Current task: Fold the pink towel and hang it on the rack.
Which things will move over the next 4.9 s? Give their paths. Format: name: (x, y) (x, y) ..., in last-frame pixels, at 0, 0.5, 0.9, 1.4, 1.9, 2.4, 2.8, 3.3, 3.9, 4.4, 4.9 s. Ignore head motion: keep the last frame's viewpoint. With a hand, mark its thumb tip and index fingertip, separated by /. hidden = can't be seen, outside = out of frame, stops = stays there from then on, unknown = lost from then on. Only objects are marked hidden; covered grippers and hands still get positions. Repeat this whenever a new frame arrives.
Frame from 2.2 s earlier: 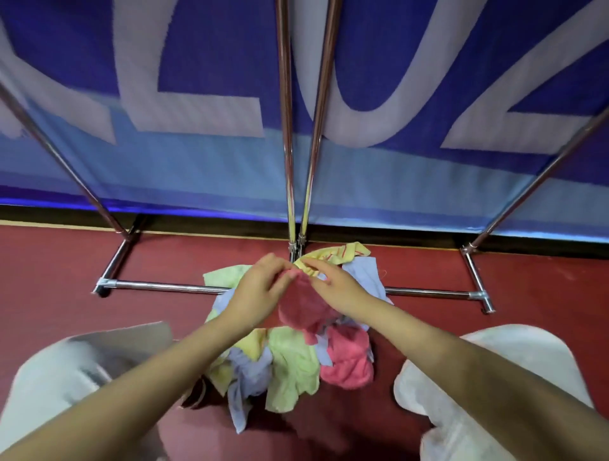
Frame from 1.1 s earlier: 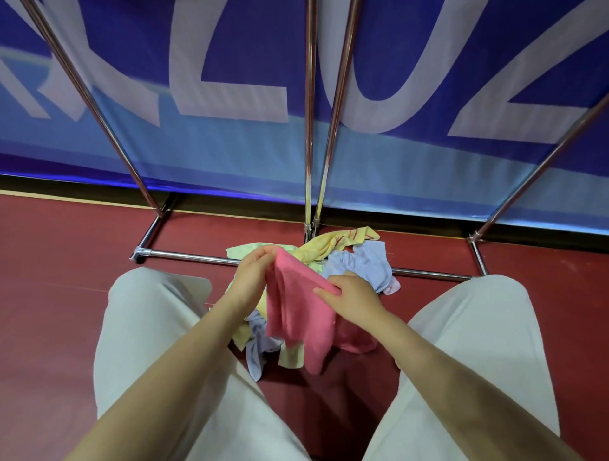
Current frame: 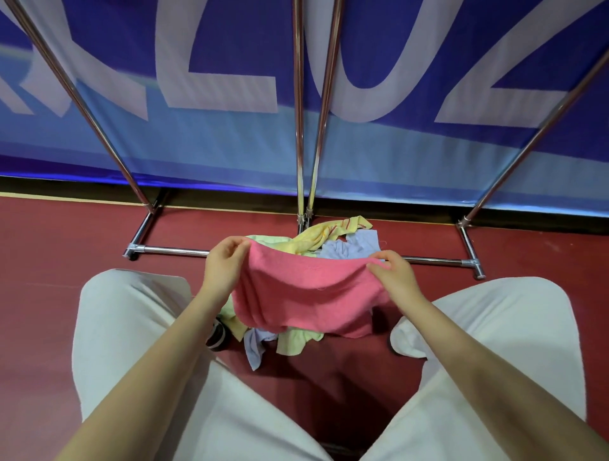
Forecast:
pink towel: (304, 291) (310, 307) (311, 293) (317, 286) (318, 287) (325, 277) (313, 295) (308, 308) (313, 282) (318, 277) (310, 284)
left hand: (245, 244)/(253, 245) (297, 250)/(306, 250) (297, 261)/(299, 261) (289, 277)/(276, 288) (282, 265)/(282, 270) (283, 244)/(294, 248) (304, 258)/(310, 261) (301, 260)/(305, 262) (275, 268)/(277, 271) (260, 255)/(258, 267) (265, 241)/(273, 251)
right hand: (367, 266)/(368, 260) (309, 262)/(308, 269) (323, 247)/(326, 255) (371, 242)/(374, 252) (379, 253)/(381, 262) (375, 251)/(376, 260) (338, 258)/(326, 248) (315, 264)/(315, 271) (378, 247)/(374, 256) (392, 248)/(386, 253) (359, 248)/(354, 248)

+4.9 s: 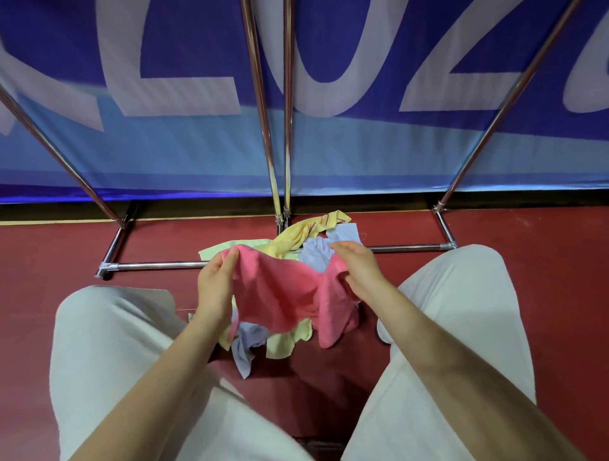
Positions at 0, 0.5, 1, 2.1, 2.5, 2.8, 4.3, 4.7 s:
pink towel: (287, 288) (285, 292) (286, 294) (291, 299) (289, 296) (290, 298) (259, 305) (235, 304)
left hand: (236, 249)/(245, 258) (263, 249)/(276, 247) (261, 251)/(274, 259) (281, 259)/(290, 259) (277, 250)/(287, 250) (279, 248)/(295, 257) (206, 243)/(218, 240) (150, 252)/(160, 242)
right hand: (334, 246)/(329, 245) (289, 244)/(286, 245) (282, 247)/(276, 244) (279, 248)/(287, 254) (281, 243)/(287, 250) (281, 243)/(291, 252) (288, 311)/(305, 310) (299, 311)/(314, 309)

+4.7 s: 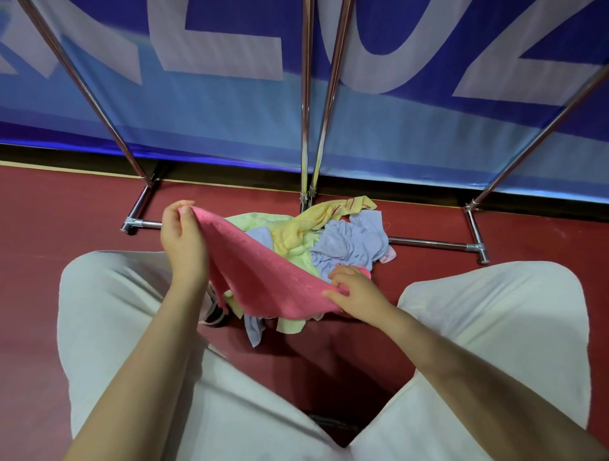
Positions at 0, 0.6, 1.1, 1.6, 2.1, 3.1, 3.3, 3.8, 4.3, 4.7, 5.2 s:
pink towel: (262, 276) (275, 265) (306, 255) (322, 250) (319, 250) (319, 249) (319, 247) (307, 259) (317, 262) (322, 272) (326, 268)
left hand: (184, 212)/(195, 203) (170, 218)/(179, 208) (202, 217)/(205, 215) (230, 217)/(233, 213) (227, 214)/(237, 225) (292, 215)/(302, 219) (299, 216)/(307, 221) (288, 214)/(302, 218) (298, 216)/(311, 221) (305, 217)/(320, 221) (310, 214)/(329, 223)
right hand: (321, 292)/(339, 292) (354, 263)/(357, 266) (395, 227)/(391, 224) (417, 220)/(408, 227) (409, 223)/(402, 233) (357, 227)/(348, 227) (336, 218)/(331, 215) (319, 222)/(306, 211) (326, 218)/(320, 218) (322, 222)/(320, 230) (323, 216)/(330, 221)

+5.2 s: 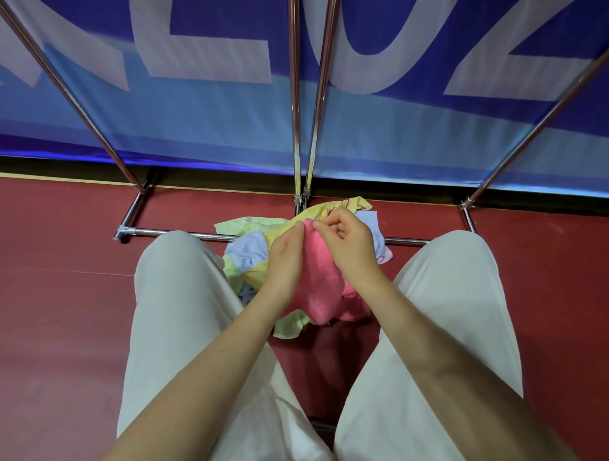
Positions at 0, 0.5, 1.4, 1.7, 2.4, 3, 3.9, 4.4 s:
pink towel: (318, 276) (299, 277) (307, 276) (296, 273) (305, 272) (303, 272) (297, 272) (315, 283)
left hand: (300, 221)/(320, 229) (282, 218)/(294, 236) (290, 241)/(301, 241) (255, 227)/(271, 236) (254, 228)/(272, 232) (278, 229)/(294, 234) (272, 224)/(291, 230) (313, 225)/(319, 228)
right hand: (313, 222)/(319, 228) (311, 247)/(314, 247) (333, 265)/(341, 267) (333, 248)/(344, 253) (328, 233)/(339, 243) (304, 224)/(305, 238) (300, 235)/(305, 206) (320, 230)/(327, 233)

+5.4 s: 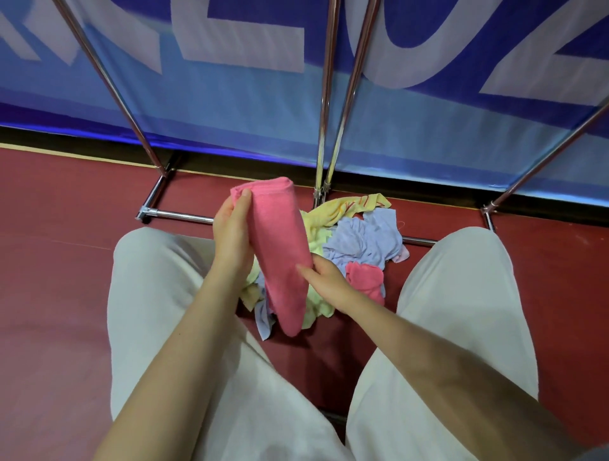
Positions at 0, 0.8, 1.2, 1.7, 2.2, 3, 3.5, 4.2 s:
pink towel: (280, 249) (312, 259) (308, 145) outside outside outside outside outside
left hand: (249, 191)/(261, 189) (236, 199)/(245, 213) (216, 93)/(221, 103) outside outside outside outside outside
right hand: (296, 264)/(292, 262) (327, 243)/(321, 249) (331, 127)/(329, 136) outside outside outside outside outside

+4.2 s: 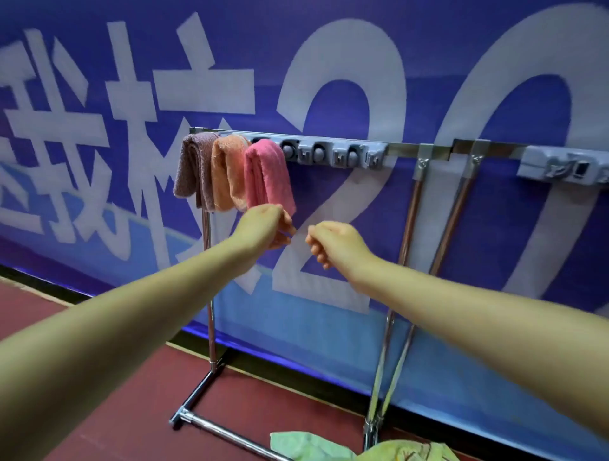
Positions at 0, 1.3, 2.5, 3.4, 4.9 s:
left hand: (278, 213)/(290, 222) outside outside outside outside
right hand: (311, 230)/(309, 245) outside outside outside outside

